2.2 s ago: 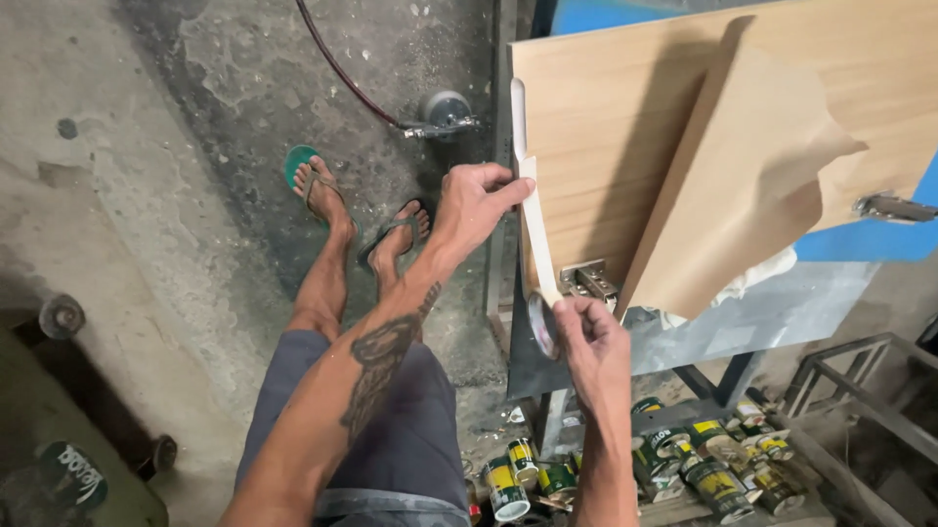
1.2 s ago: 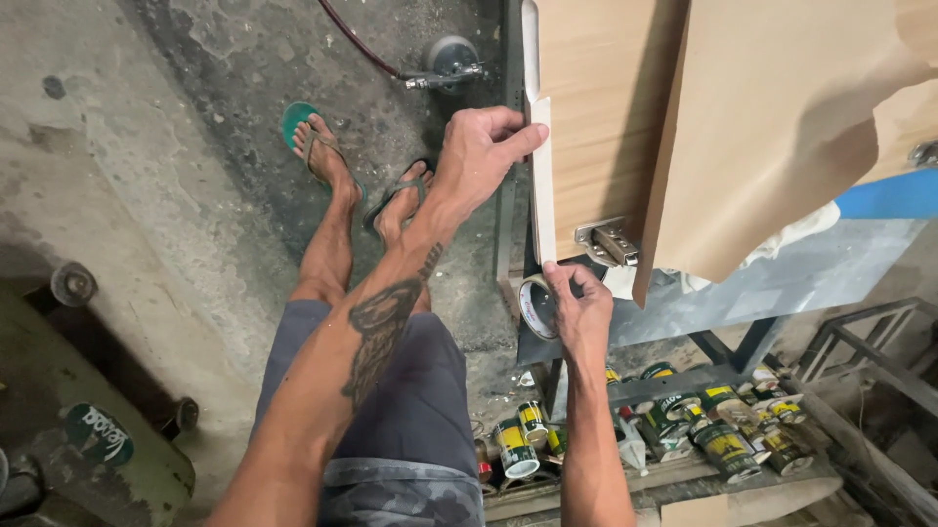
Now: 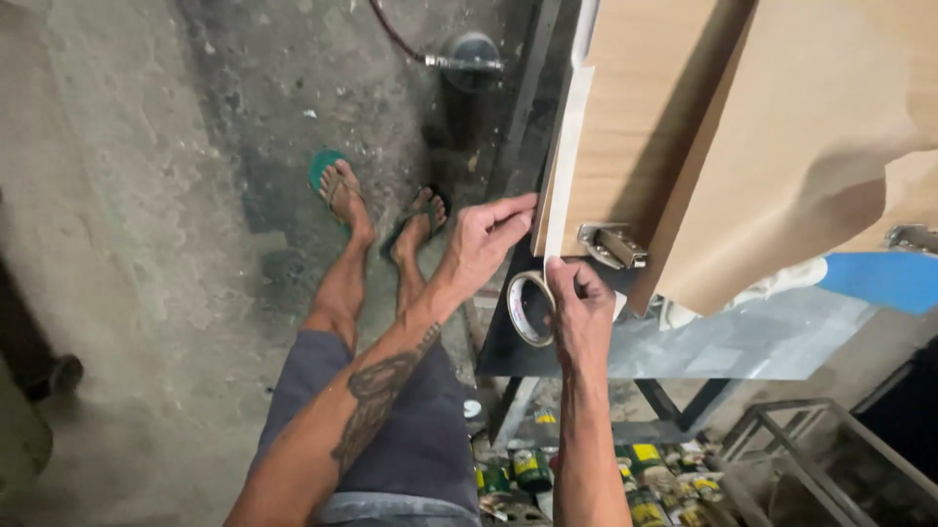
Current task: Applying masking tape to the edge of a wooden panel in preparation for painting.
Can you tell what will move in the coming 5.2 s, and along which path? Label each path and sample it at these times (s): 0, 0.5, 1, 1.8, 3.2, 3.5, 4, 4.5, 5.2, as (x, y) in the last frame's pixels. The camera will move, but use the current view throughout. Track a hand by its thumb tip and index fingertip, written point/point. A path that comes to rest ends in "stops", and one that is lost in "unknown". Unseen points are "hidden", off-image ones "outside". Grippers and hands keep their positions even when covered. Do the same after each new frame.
left hand: (527, 220)/(537, 199) (528, 223)/(536, 201) (530, 222)/(535, 200) (528, 222)/(536, 199) (532, 223)/(535, 199) (546, 238)/(540, 207) (571, 129)/(567, 114) (552, 246)/(545, 228) (530, 270)/(531, 254)
right hand: (548, 262)/(547, 286) (539, 257)/(541, 280) (537, 253)/(541, 279) (534, 254)/(538, 278) (533, 252)/(537, 276) stops

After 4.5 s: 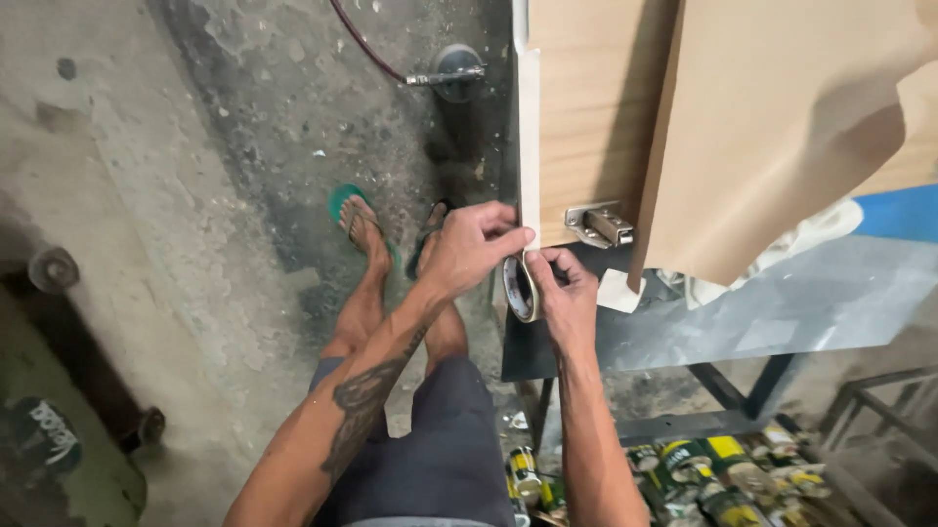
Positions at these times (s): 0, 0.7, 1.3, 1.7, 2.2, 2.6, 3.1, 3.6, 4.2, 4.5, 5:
roll of masking tape: (520, 287) (526, 300) (529, 323) (535, 318) (530, 309) (523, 311) (526, 306) (524, 305) (526, 301) (527, 296) (531, 284)
left hand: (535, 235)/(529, 219) (524, 265)/(524, 248) (522, 274)/(526, 274) (515, 280)/(516, 282) (512, 288)/(516, 281) (516, 287)/(521, 274) (508, 292)/(515, 286) (507, 288)/(513, 286) (508, 280)/(515, 279) (509, 278)/(514, 276) (517, 281)/(517, 269)
right hand: (531, 252)/(532, 262) (526, 258)/(528, 266) (526, 287)/(531, 276) (523, 295)/(533, 279) (518, 294)/(529, 290) (517, 297)/(534, 284) (514, 284)/(519, 273) (514, 285)/(520, 275) (514, 282)/(523, 267) (515, 274)/(523, 260) (525, 260)/(525, 254)

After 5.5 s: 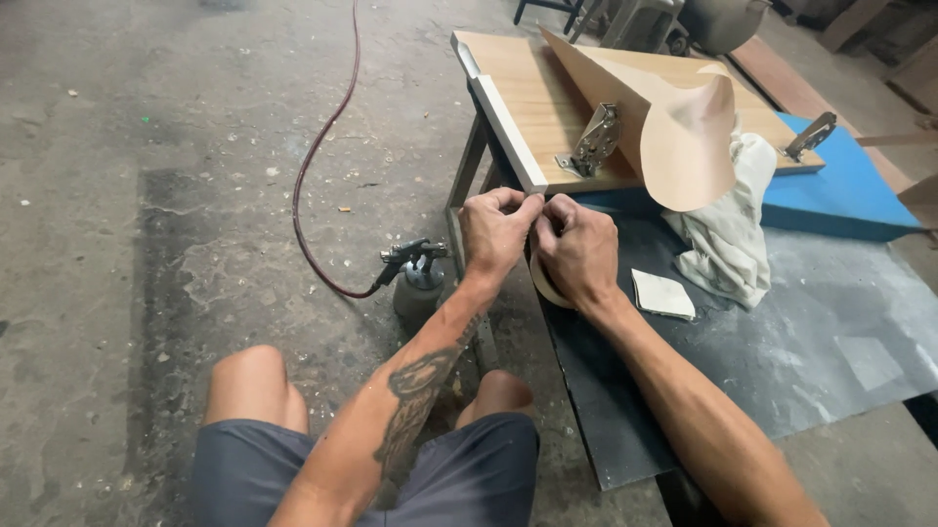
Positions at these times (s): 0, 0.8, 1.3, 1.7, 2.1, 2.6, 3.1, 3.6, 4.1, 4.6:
roll of masking tape: (558, 275) (563, 286) (564, 287) (563, 287) (561, 287) (556, 289) (569, 292) (549, 173) outside outside
left hand: (542, 196)/(536, 203) (543, 196)/(537, 198) (539, 196)/(532, 185) (538, 190)/(523, 182) (527, 191)/(534, 183) (493, 124)/(492, 153) (473, 133)/(478, 147) (549, 138)/(532, 145) outside outside
right hand: (542, 218)/(544, 224) (548, 226)/(548, 237) (545, 228)/(547, 236) (545, 230)/(545, 236) (541, 232)/(541, 238) (532, 235)/(533, 238) (549, 245)/(546, 238) (528, 162)/(513, 144) outside outside

